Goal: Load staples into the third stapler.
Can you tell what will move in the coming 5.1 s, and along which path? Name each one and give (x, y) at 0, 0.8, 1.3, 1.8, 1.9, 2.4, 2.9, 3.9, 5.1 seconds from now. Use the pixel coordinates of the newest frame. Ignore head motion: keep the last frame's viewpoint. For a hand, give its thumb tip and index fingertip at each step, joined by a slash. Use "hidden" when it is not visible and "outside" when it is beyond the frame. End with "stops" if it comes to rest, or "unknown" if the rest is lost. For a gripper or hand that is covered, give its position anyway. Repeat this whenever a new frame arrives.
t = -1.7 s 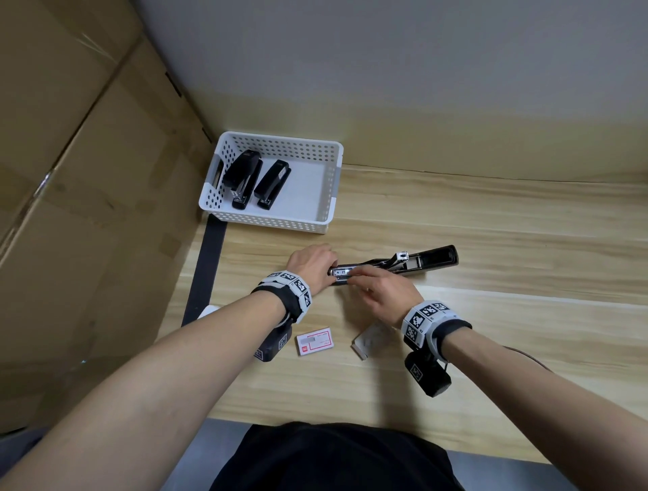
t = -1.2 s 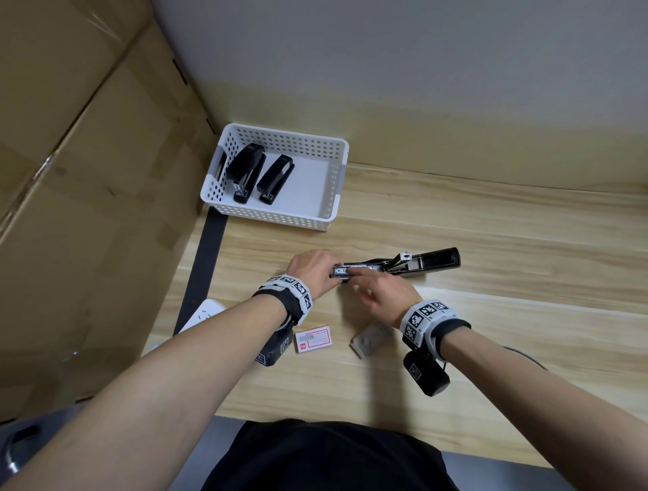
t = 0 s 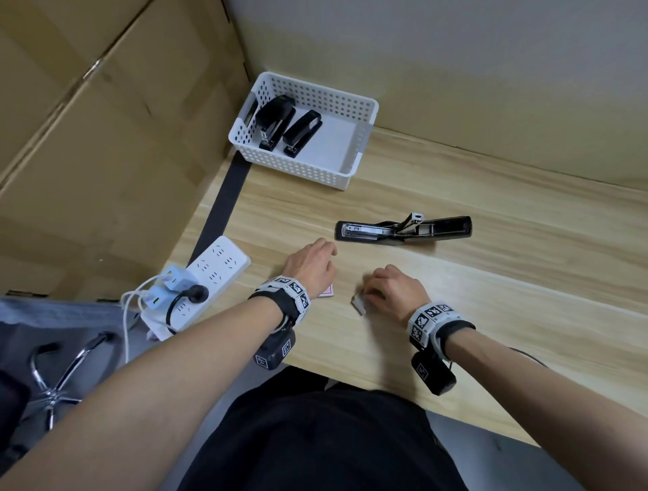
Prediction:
strip of staples: hidden hidden hidden hidden hidden (358, 267) (363, 255) (371, 230) (365, 231)
left hand: (329, 259)/(335, 250) (312, 241)/(320, 239) (321, 241)/(330, 241) (327, 247)/(334, 247) (326, 248)/(333, 248) (339, 263)/(345, 261) (370, 262)/(362, 263) (359, 225)/(356, 219) (327, 238)/(326, 231)
right hand: (366, 296)/(367, 295) (356, 260)/(354, 260) (360, 264)/(359, 261) (373, 276)/(351, 267) (364, 274)/(353, 272) (364, 278)/(364, 267) (401, 277)/(396, 274) (380, 252)/(375, 251) (359, 253)/(347, 247)

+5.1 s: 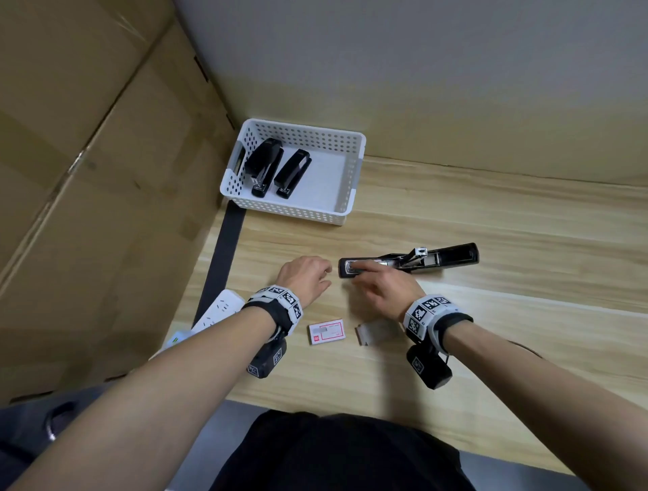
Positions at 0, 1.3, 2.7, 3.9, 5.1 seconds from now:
pink and white staple box: (327, 332) (332, 333) (359, 335) (374, 323) (381, 315)
staple box inner tray: (376, 332) (365, 329) (376, 326) (387, 321) (394, 311)
left hand: (332, 278)/(330, 271) (327, 342)/(334, 322) (362, 341)/(362, 326) (371, 332)/(375, 317) (381, 323)/(381, 311)
right hand: (366, 292)/(353, 286) (386, 341)/(381, 322) (395, 338)/(388, 321) (399, 335)/(388, 320) (403, 323)/(391, 310)

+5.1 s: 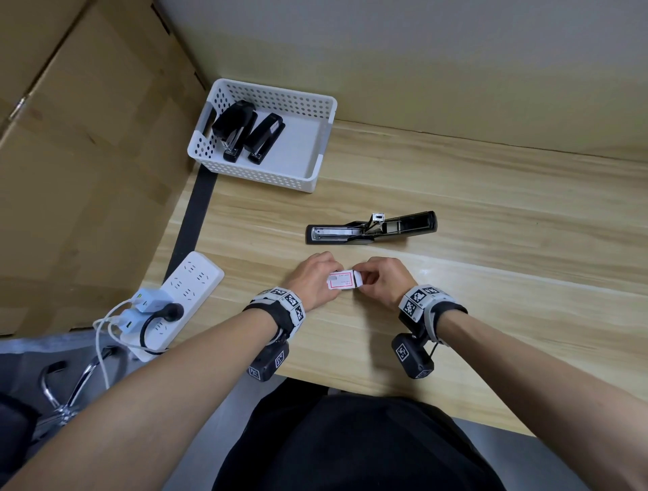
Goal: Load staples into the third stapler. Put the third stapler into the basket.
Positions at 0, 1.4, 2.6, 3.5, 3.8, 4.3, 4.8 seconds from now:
gray and black stapler: (369, 230) (369, 230) (355, 229) (347, 230) (343, 230) (288, 177) (283, 122)
left hand: (340, 287)/(341, 276) (345, 280)/(343, 268) (295, 233)/(298, 234) (330, 239)/(331, 222) (325, 238)/(326, 225) (276, 192)/(266, 179) (270, 129)/(265, 129)
right hand: (360, 288)/(350, 276) (365, 273)/(355, 277) (388, 228)/(397, 206) (370, 255)/(373, 235) (368, 263)/(374, 238) (319, 193)/(322, 164) (330, 135)/(328, 115)

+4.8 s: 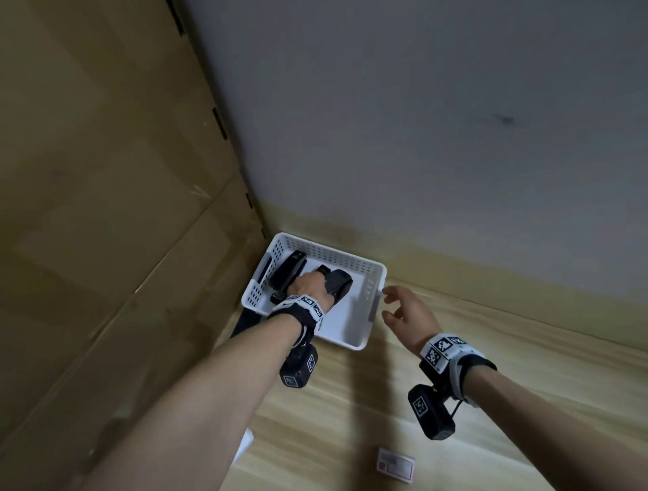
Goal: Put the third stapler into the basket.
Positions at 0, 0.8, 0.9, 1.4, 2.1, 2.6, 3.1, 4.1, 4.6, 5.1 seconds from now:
gray and black stapler: (336, 284) (326, 306) (324, 307) (321, 297) (323, 291) stops
pink and white staple box: (396, 466) (396, 466) (396, 466) (396, 466) (396, 466) (396, 466) (396, 466) (399, 473) (371, 399) (349, 315)
large black stapler: (287, 273) (298, 264) (298, 266) (287, 266) (282, 269) stops
small black stapler: (323, 270) (323, 270) (323, 270) (323, 270) (315, 274) (307, 276) (309, 274) (297, 284) stops
left hand: (326, 294)/(320, 292) (286, 277)/(286, 258) (287, 275)/(283, 256) (278, 273)/(271, 272) (312, 285)/(303, 281) (298, 289)/(291, 283) (308, 280)/(299, 280) (389, 479)/(393, 459) (372, 409)/(369, 388) (342, 316)/(341, 314)
right hand: (385, 314)/(384, 292) (320, 292)/(338, 287) (317, 291)/(338, 288) (313, 286)/(335, 275) (350, 291)/(351, 279) (339, 296)/(337, 287) (365, 306)/(356, 298) outside/(412, 461) (385, 406)/(390, 399) (410, 343)/(402, 340)

